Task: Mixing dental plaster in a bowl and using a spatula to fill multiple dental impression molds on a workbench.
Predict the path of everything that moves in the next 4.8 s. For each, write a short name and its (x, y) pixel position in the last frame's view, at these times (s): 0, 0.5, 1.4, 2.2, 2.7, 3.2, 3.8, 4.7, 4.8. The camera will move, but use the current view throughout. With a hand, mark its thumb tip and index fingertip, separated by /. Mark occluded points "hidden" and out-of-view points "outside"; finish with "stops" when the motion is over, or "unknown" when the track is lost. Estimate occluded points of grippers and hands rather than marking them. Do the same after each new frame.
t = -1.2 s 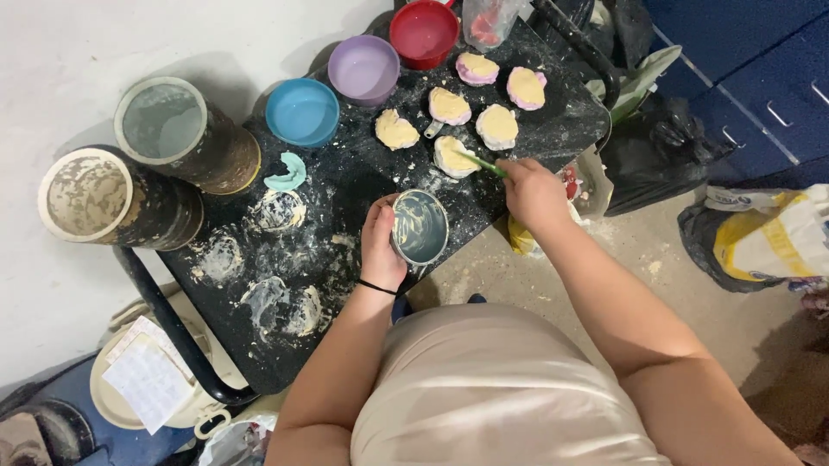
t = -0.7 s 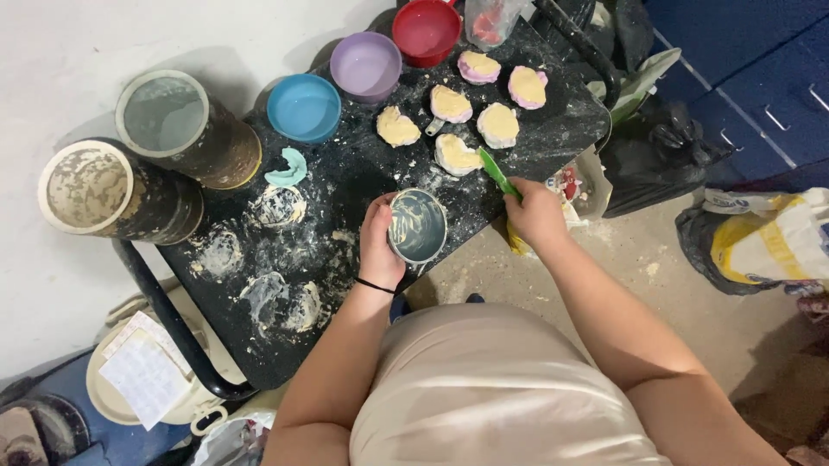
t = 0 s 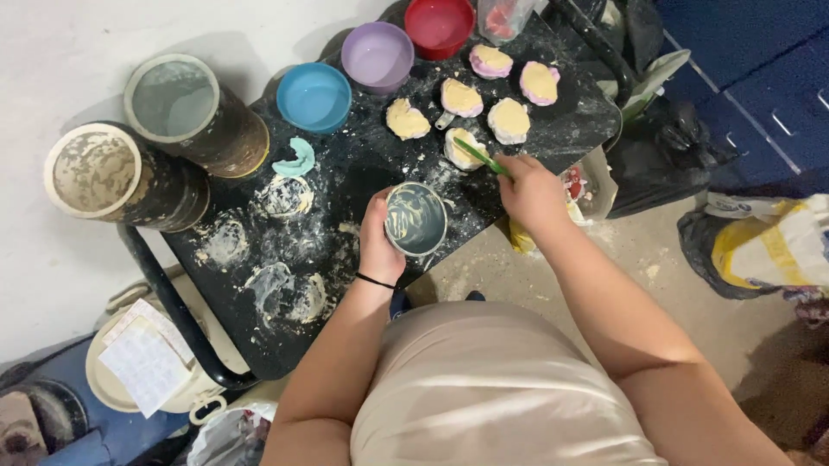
small grey-blue mixing bowl: (416, 219) (423, 209) (488, 217) (535, 187) (535, 185) (536, 179) (536, 177) (510, 175) (509, 177)
green spatula: (483, 158) (474, 215) (502, 200) (561, 178) (528, 211) (527, 208) (534, 205) (572, 195) (556, 173)
left hand: (380, 196)/(399, 190) (392, 183)/(410, 177) (490, 175)/(504, 183) (532, 167)/(528, 148) (514, 160)/(532, 142) (531, 163)/(533, 136) (534, 175)/(533, 141) (503, 151)/(494, 142) (518, 168)/(503, 145)
right hand: (501, 178)/(497, 161) (507, 219)/(492, 209) (532, 203)/(524, 195) (594, 209)/(588, 186) (563, 244)/(551, 225) (559, 241)/(543, 219) (540, 238)/(542, 218) (605, 210)/(597, 189) (590, 198)/(587, 177)

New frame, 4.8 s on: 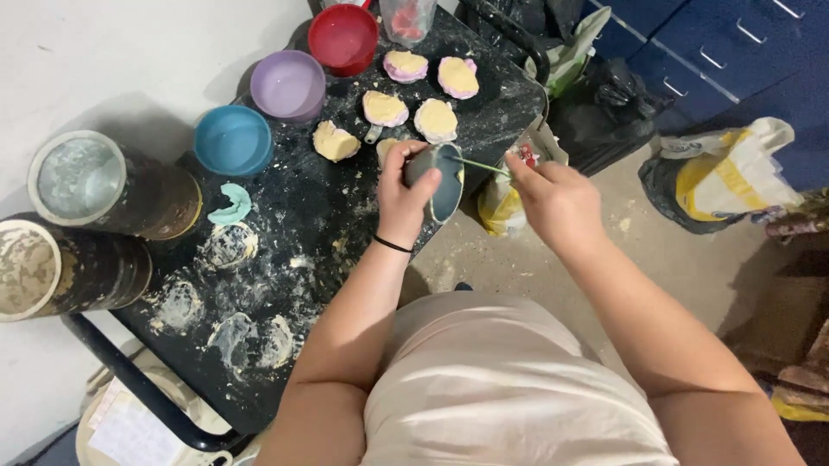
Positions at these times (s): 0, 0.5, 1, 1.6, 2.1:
small grey-blue mixing bowl: (435, 181) (377, 191) (357, 248) stops
green spatula: (483, 166) (412, 234) (407, 151) (417, 157) (428, 155)
left hand: (441, 171)/(423, 151) (365, 193)/(347, 169) (317, 238)/(331, 230) (314, 244)/(323, 236) (317, 243)/(326, 236)
right hand: (521, 183)/(512, 164) (441, 245)/(447, 266) (437, 167)/(425, 148) (443, 169)/(434, 152) (455, 170)/(448, 152)

